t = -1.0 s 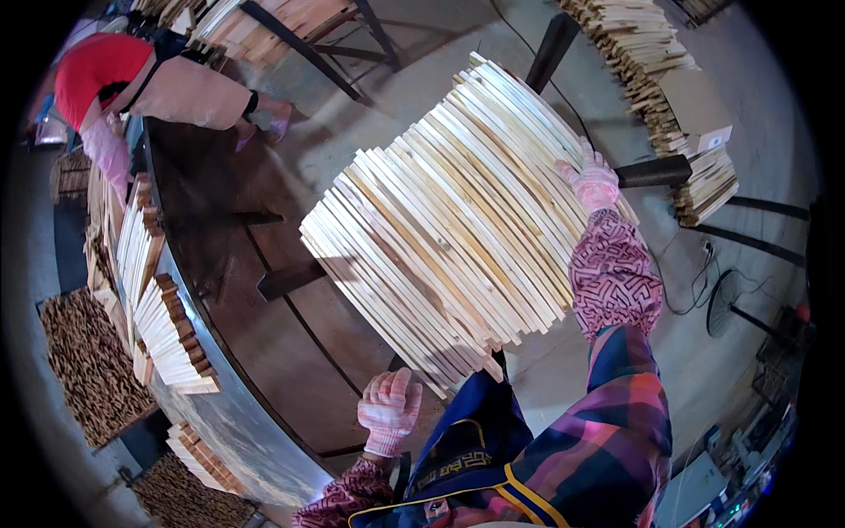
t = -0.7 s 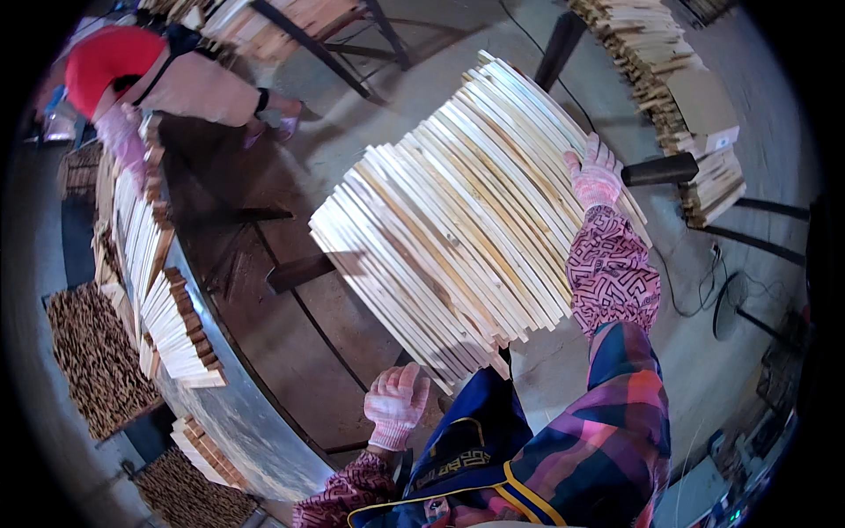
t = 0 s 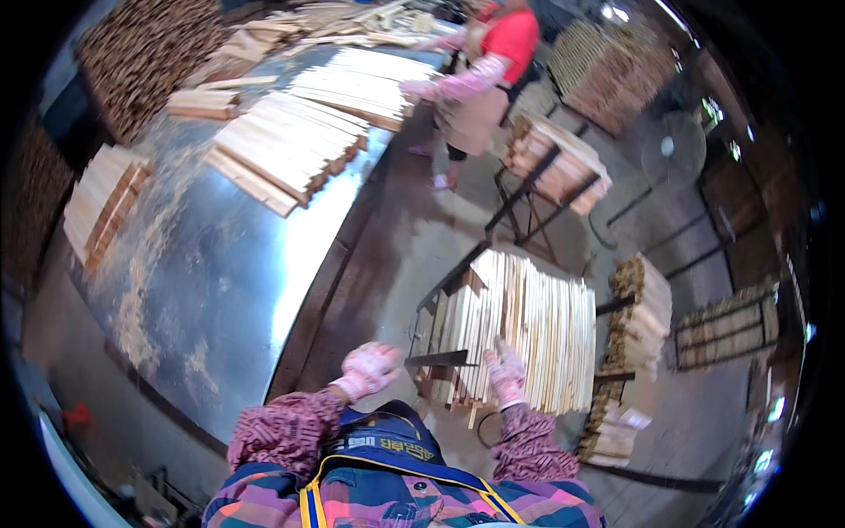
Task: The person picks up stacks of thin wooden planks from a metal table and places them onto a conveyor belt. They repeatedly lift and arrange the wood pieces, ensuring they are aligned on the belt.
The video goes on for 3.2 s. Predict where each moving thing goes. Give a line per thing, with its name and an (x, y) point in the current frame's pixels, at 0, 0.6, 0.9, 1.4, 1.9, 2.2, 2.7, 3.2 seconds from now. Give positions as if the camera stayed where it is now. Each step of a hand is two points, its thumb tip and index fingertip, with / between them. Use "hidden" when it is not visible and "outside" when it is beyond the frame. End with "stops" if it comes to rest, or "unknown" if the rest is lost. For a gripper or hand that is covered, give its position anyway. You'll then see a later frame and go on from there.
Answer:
stack of thin pale wooden planks: (301, 136) (301, 136) (301, 136) (307, 134) (303, 136) (296, 142) (289, 179) (248, 293)
left hand: (400, 375)/(397, 356) (273, 371)/(260, 359) (254, 310)/(240, 303) (251, 197)/(235, 208) (244, 186)/(236, 201) (226, 187)/(222, 191) (240, 230)/(222, 235) (177, 367)/(177, 374)
right hand: (482, 354)/(497, 340) (286, 336)/(287, 323) (345, 224)/(352, 215) (412, 99)/(423, 98) (403, 112)/(412, 118) (364, 90)/(376, 100) (359, 116)/(379, 125) (327, 209)/(334, 207)

